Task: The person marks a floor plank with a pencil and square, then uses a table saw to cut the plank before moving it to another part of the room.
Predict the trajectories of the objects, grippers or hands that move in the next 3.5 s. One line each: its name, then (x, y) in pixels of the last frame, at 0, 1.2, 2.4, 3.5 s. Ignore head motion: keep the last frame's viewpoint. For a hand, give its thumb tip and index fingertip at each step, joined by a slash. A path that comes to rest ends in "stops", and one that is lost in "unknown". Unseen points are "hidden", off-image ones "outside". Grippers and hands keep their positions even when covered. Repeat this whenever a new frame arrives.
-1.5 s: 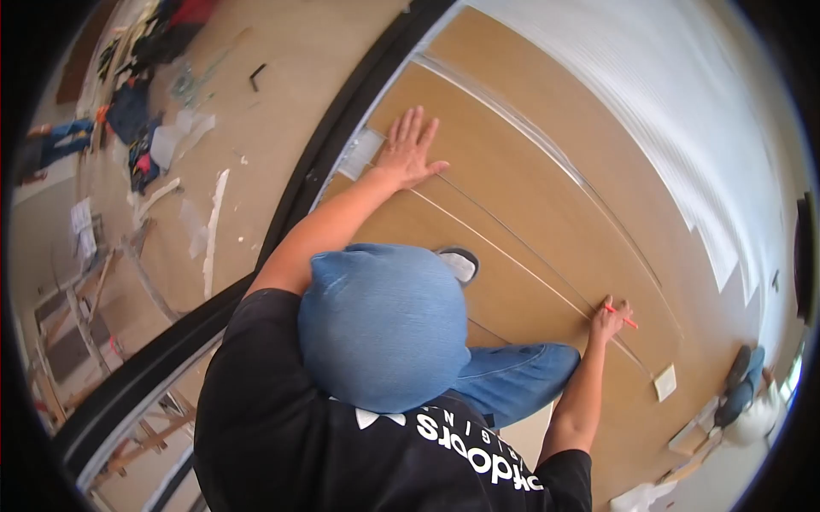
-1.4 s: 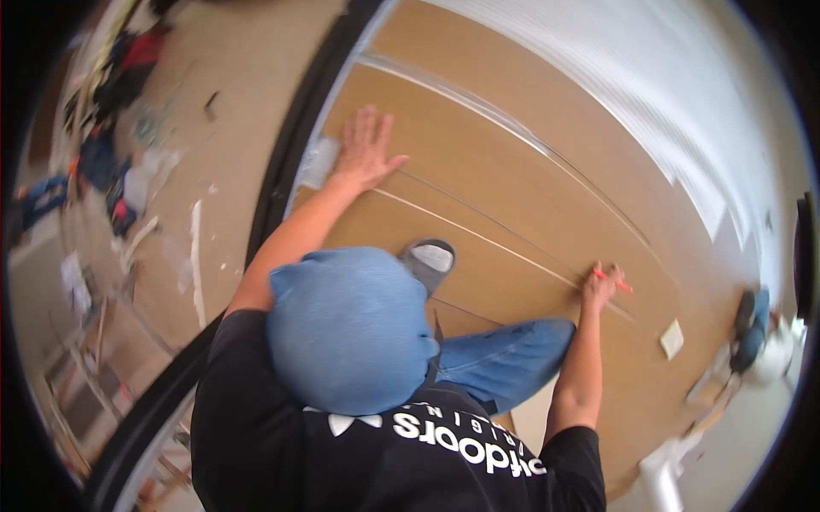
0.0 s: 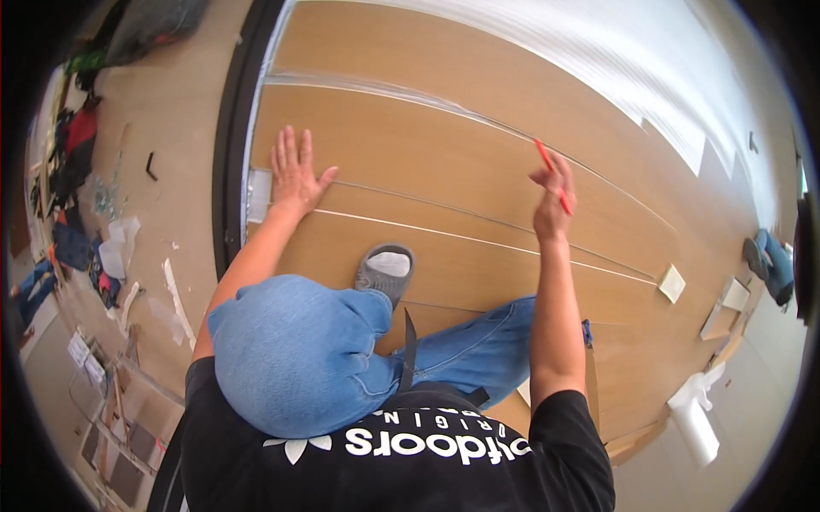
red pencil: (552, 177) (529, 123) (531, 154) (529, 156)
long wood-look floor plank: (487, 70) (510, 77) (485, 62) (485, 62)
right hand: (555, 171)/(551, 157) (516, 116)/(534, 90) (506, 138)/(510, 135) (505, 139)/(506, 137)

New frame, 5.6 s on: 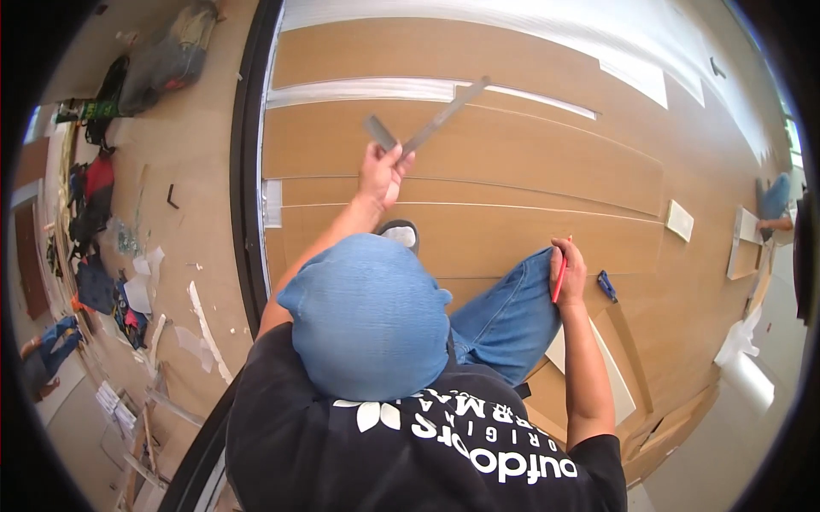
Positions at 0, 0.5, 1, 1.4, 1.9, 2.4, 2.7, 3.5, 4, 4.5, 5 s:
red pencil: (560, 276) (559, 265) (559, 264) (558, 264) (562, 262) (509, 136) (481, 126) (470, 122) (471, 199) (566, 247) (564, 244)
metal L-shaped try square: (433, 125) (452, 153) (455, 151) (453, 151) (455, 151) (456, 151) (457, 151) (457, 151) (457, 151) (406, 150) hidden
left hand: (397, 142)/(391, 137) (415, 196)/(417, 176) (415, 188)/(415, 178) (415, 190)/(413, 180) (435, 194)/(451, 156) unknown
right hand: (558, 249)/(558, 241) (554, 243)/(553, 236) (554, 243)/(553, 236) (554, 243)/(552, 235) (554, 241)/(554, 228) (492, 125)/(491, 133) (477, 122)/(478, 114) (466, 121)/(466, 111) (470, 194)/(470, 186) (560, 243)/(564, 229) (552, 242)/(556, 227)

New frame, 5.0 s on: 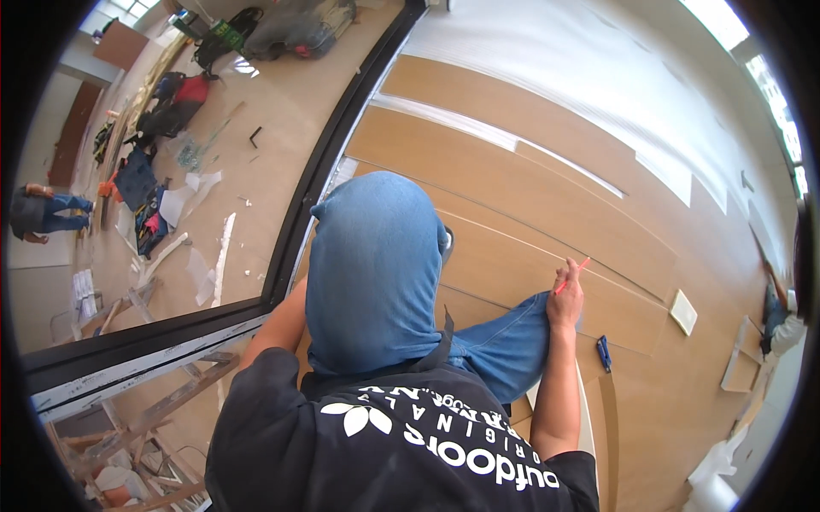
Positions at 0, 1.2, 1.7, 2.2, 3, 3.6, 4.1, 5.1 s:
red pencil: (571, 275) (648, 208) (643, 189) (644, 194) (646, 204) (637, 200) (635, 200) (647, 171)
long wood-look floor plank: (528, 116) (515, 105) (514, 98) (519, 94) (512, 107) (514, 103) (547, 119) (583, 133)
left hand: (358, 242)/(357, 231) (398, 116)/(392, 104) (395, 105)/(386, 97) (407, 104)/(405, 110) (411, 117)/(413, 122) (415, 113)/(412, 124) (409, 113)/(405, 123) (548, 162)/(557, 140)
right hand: (561, 270)/(567, 260) (635, 199)/(645, 199) (626, 177)/(638, 182) (653, 176)/(649, 182) (643, 192)/(643, 199) (634, 190)/(633, 197) (625, 189)/(627, 191) (643, 162)/(642, 163)

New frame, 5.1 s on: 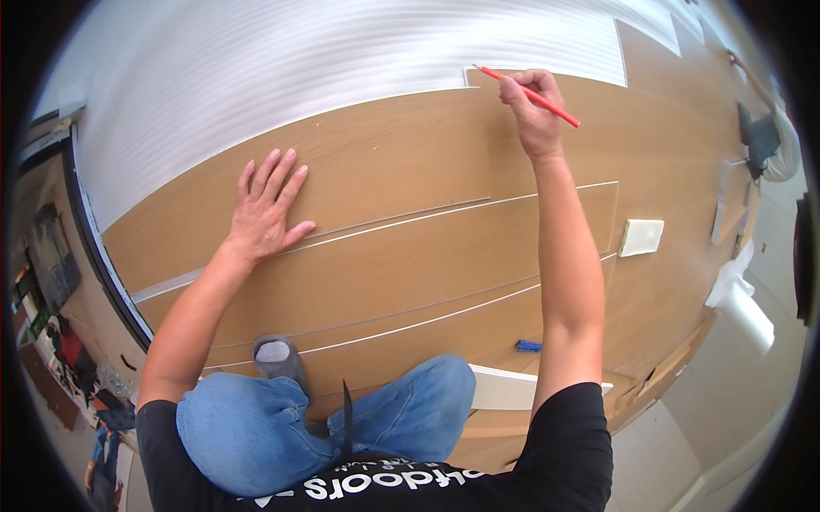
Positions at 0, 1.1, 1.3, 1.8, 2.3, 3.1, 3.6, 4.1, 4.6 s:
red pencil: (528, 95) (523, 106) (524, 104) (540, 101) (496, 158) (565, 331) (421, 270) (440, 334) (456, 389)
long wood-look floor plank: (314, 173) (307, 181) (307, 181) (307, 179) (267, 174) (285, 231) (240, 261) (228, 269) (228, 269)
left hand: (312, 221)/(302, 168) (308, 221)/(296, 169) (309, 220)/(296, 169) (305, 223)/(296, 171) (309, 214)/(301, 168) (187, 322)/(195, 315) (199, 358)/(205, 355) (284, 419)/(273, 414) (261, 429)/(259, 420)
right hand: (511, 79)/(510, 77) (490, 94)/(488, 92) (490, 94)/(488, 92) (510, 89)/(505, 88) (489, 147)/(499, 140) (541, 306)/(536, 296) (419, 263)/(423, 267) (454, 341)/(456, 332) (454, 382)/(456, 371)

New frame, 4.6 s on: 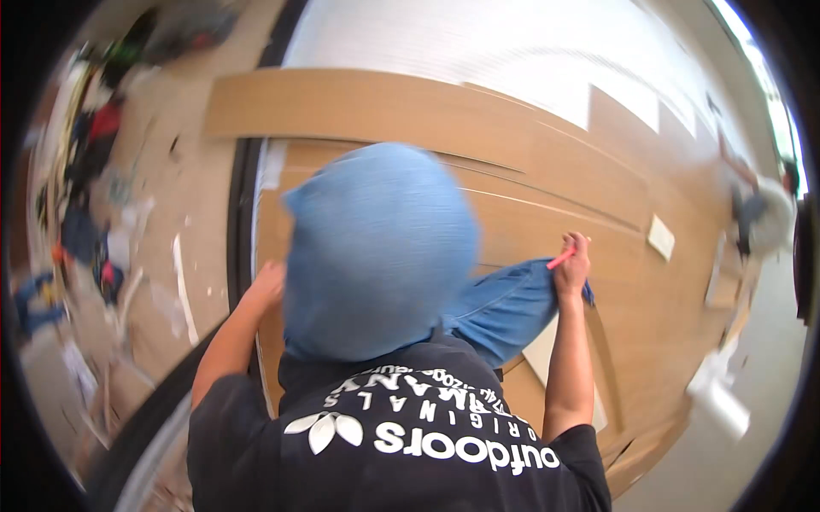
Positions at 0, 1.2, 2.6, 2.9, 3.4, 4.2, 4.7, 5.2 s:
red pencil: (564, 256) (570, 248) (570, 249) (569, 250) (585, 243) (567, 109) (564, 136) (565, 183)
left hand: (290, 281)/(295, 270) (497, 183)/(502, 170) (502, 184)/(522, 157) stops
right hand: (569, 240)/(569, 235) (565, 248)/(564, 249) (565, 251)/(564, 250) (563, 251)/(563, 251) (572, 242)/(572, 234) (543, 125)/(543, 120) (542, 149)/(540, 145) (541, 190)/(539, 188)

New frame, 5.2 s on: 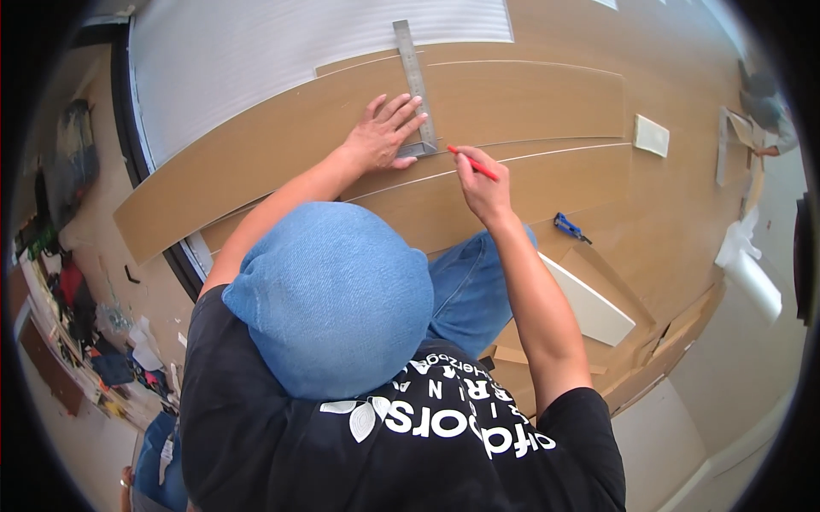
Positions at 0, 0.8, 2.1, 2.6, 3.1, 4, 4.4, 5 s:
red pencil: (474, 164) (549, 272) (508, 320) stops
metal L-shaped try square: (418, 96) (419, 244) (425, 249) (425, 249) (425, 249) (425, 249) hidden hidden
long wood-look floor plank: (275, 138) (275, 138) (362, 89) (433, 149) (440, 152) (370, 110) (411, 85) (438, 91)
left hand: (412, 159)/(424, 116) (353, 246)/(366, 235) (165, 163)/(170, 149) (210, 209)/(216, 174) (212, 214)/(221, 170) (301, 84)/(274, 101) (463, 39)/(441, 38) (438, 62)/(433, 49)
right hand: (458, 158)/(456, 152) (547, 271)/(556, 260) (621, 288)/(630, 241) (648, 311)/(633, 279) (649, 295)/(625, 273) (528, 238)/(541, 228) (494, 229)/(502, 221) (504, 232)/(510, 224)

